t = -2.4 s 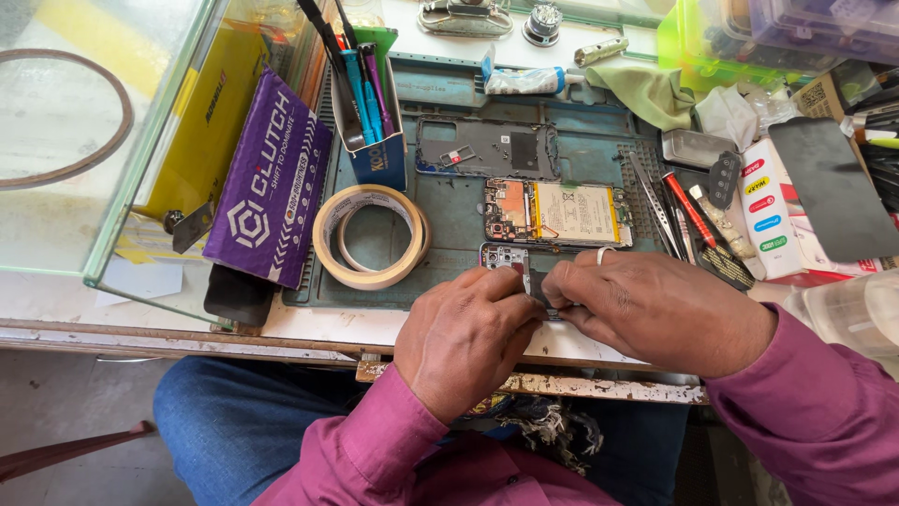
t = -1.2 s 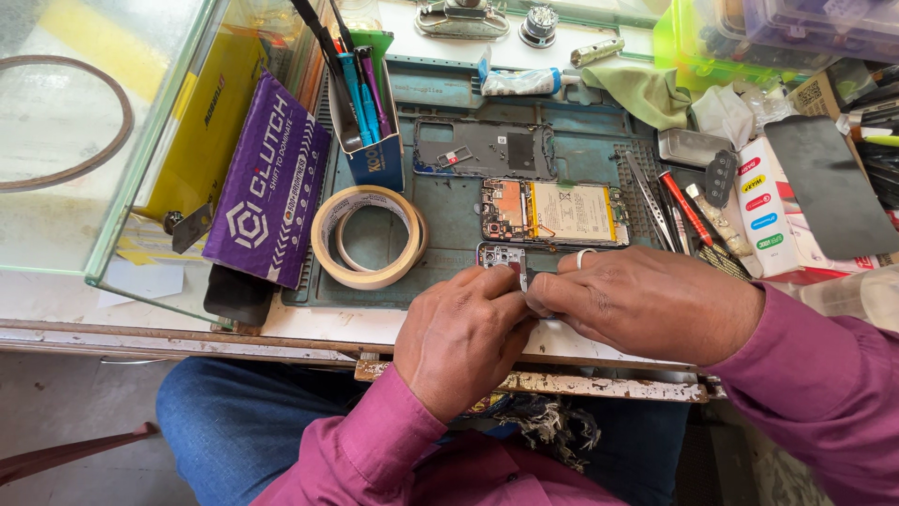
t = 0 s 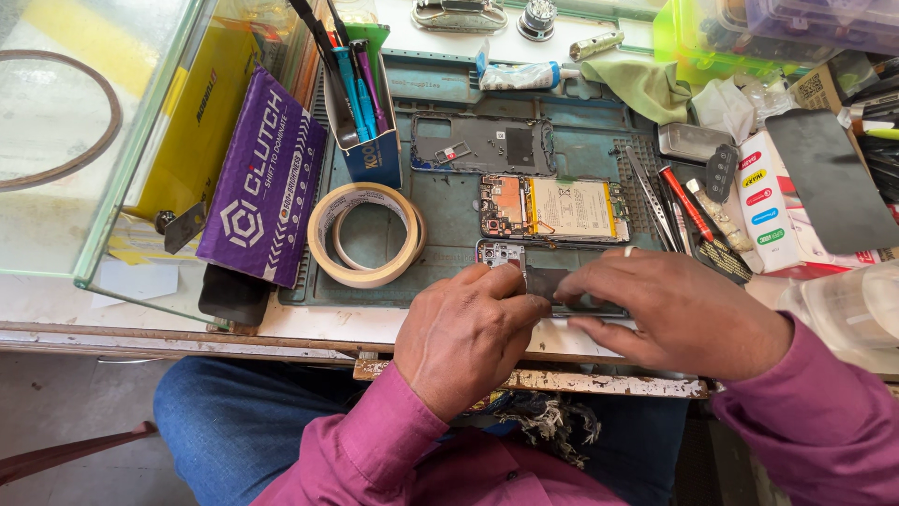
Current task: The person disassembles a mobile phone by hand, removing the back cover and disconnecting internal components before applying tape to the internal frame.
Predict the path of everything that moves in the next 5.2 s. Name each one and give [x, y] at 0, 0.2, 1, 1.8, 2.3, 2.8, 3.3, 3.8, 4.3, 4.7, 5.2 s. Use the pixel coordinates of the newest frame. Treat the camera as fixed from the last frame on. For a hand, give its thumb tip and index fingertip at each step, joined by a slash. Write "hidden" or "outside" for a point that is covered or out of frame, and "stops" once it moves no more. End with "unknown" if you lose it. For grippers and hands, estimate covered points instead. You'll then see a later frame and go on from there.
left hand: [525, 326]/[537, 313] [524, 327]/[538, 312] [527, 323]/[537, 310] [524, 321]/[536, 312] [524, 320]/[531, 308] [528, 318]/[531, 301] [544, 361]/[537, 319] [517, 373]/[521, 318] [530, 360]/[523, 327] [527, 377]/[522, 312] [508, 359]/[498, 343]

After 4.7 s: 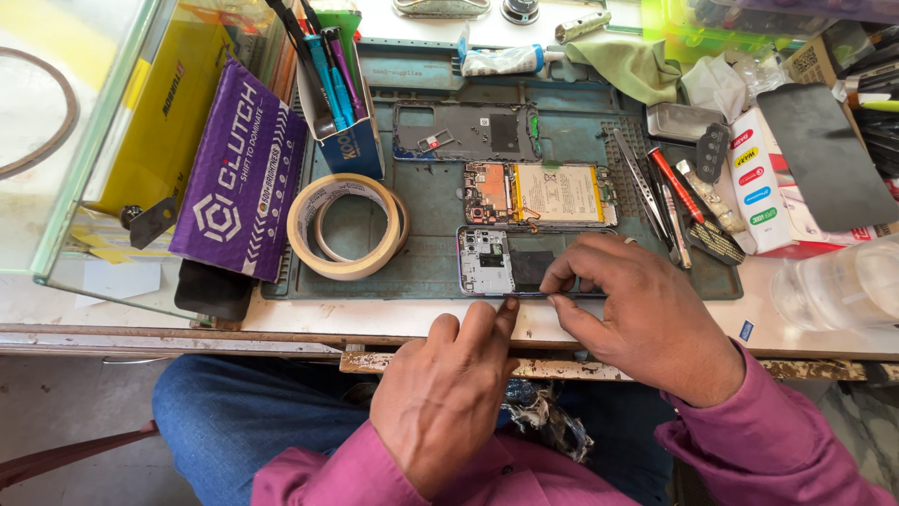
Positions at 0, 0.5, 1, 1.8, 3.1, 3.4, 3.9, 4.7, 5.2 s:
left hand: [513, 365]/[507, 299] [494, 348]/[485, 332] [459, 338]/[459, 328] [508, 335]/[501, 342] [502, 324]/[494, 305] [506, 310]/[501, 292] [512, 297]/[512, 285] stops
right hand: [553, 305]/[558, 282] [557, 309]/[558, 290] [552, 312]/[555, 295] [532, 355]/[532, 337] [571, 301]/[576, 285] [548, 296]/[546, 278] [540, 295]/[541, 282] [542, 305]/[545, 290] [540, 308]/[550, 289]

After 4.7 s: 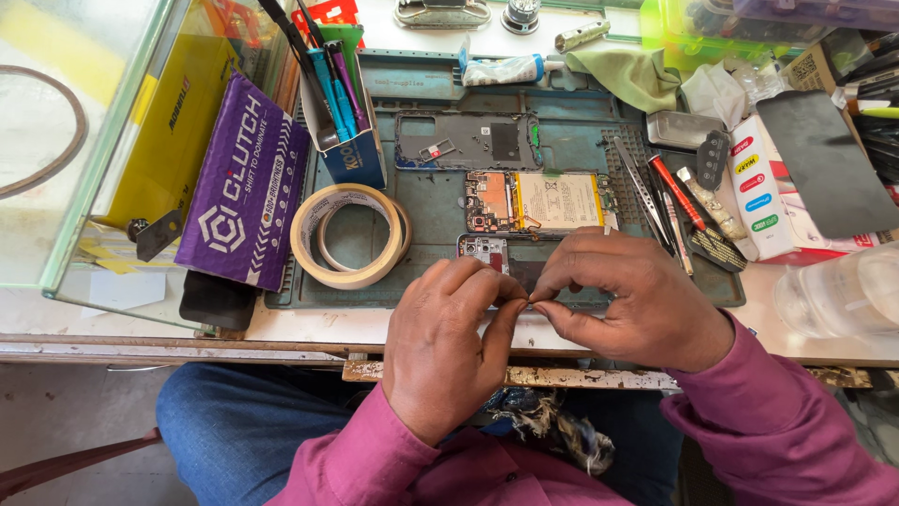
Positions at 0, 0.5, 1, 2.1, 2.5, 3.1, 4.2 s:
right hand: [543, 313]/[546, 299] [541, 316]/[550, 297] [547, 309]/[539, 294] [539, 309]/[527, 286] [538, 310]/[530, 288] [541, 306]/[530, 288] [555, 329]/[535, 300]

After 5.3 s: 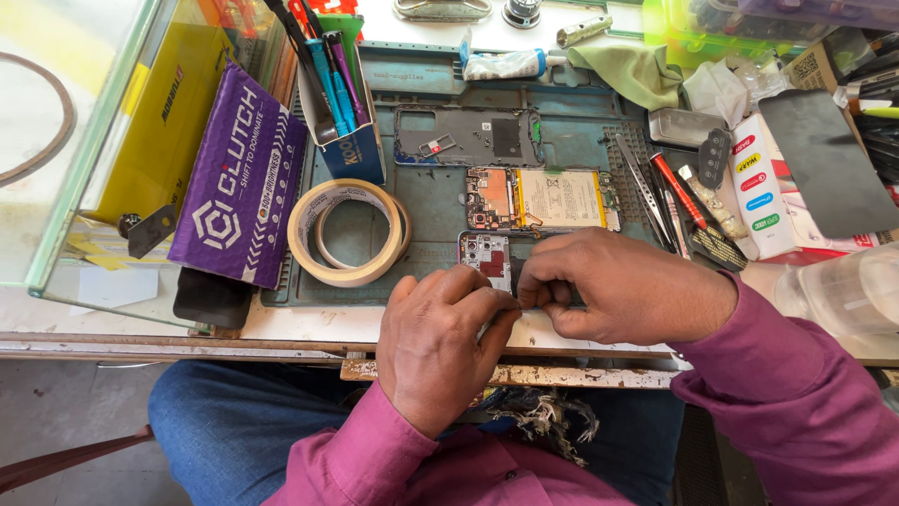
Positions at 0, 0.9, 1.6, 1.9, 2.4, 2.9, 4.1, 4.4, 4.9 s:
small strip of masking tape: hidden hidden hidden hidden [626, 408] [505, 356] [546, 385] [558, 355] [559, 355]
left hand: [512, 319]/[512, 308] [526, 374]/[522, 360] [680, 368]/[678, 348] [692, 360]/[675, 361] [609, 444]/[606, 433] [489, 381]/[493, 358] [516, 423]/[530, 386] [522, 376]/[534, 342] [520, 315]/[546, 294]
right hand: [558, 317]/[539, 305] [558, 313]/[535, 302] [554, 311]/[535, 299] [555, 312]/[535, 301] [558, 312]/[539, 301] [553, 313]/[534, 300] [555, 401]/[546, 381] [586, 367]/[584, 356] [580, 365]/[585, 349]

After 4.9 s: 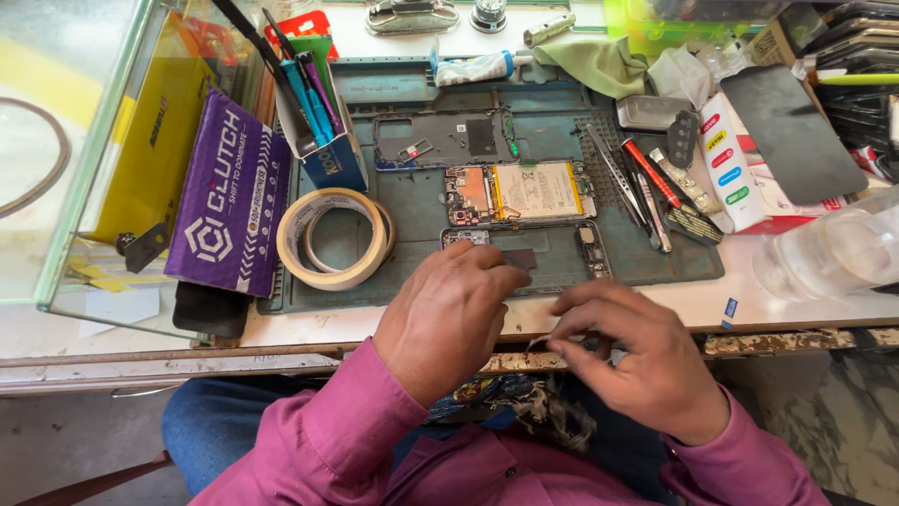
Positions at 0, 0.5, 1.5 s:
right hand: [560, 348]/[564, 333] [539, 375]/[543, 359] [557, 349]/[564, 334]

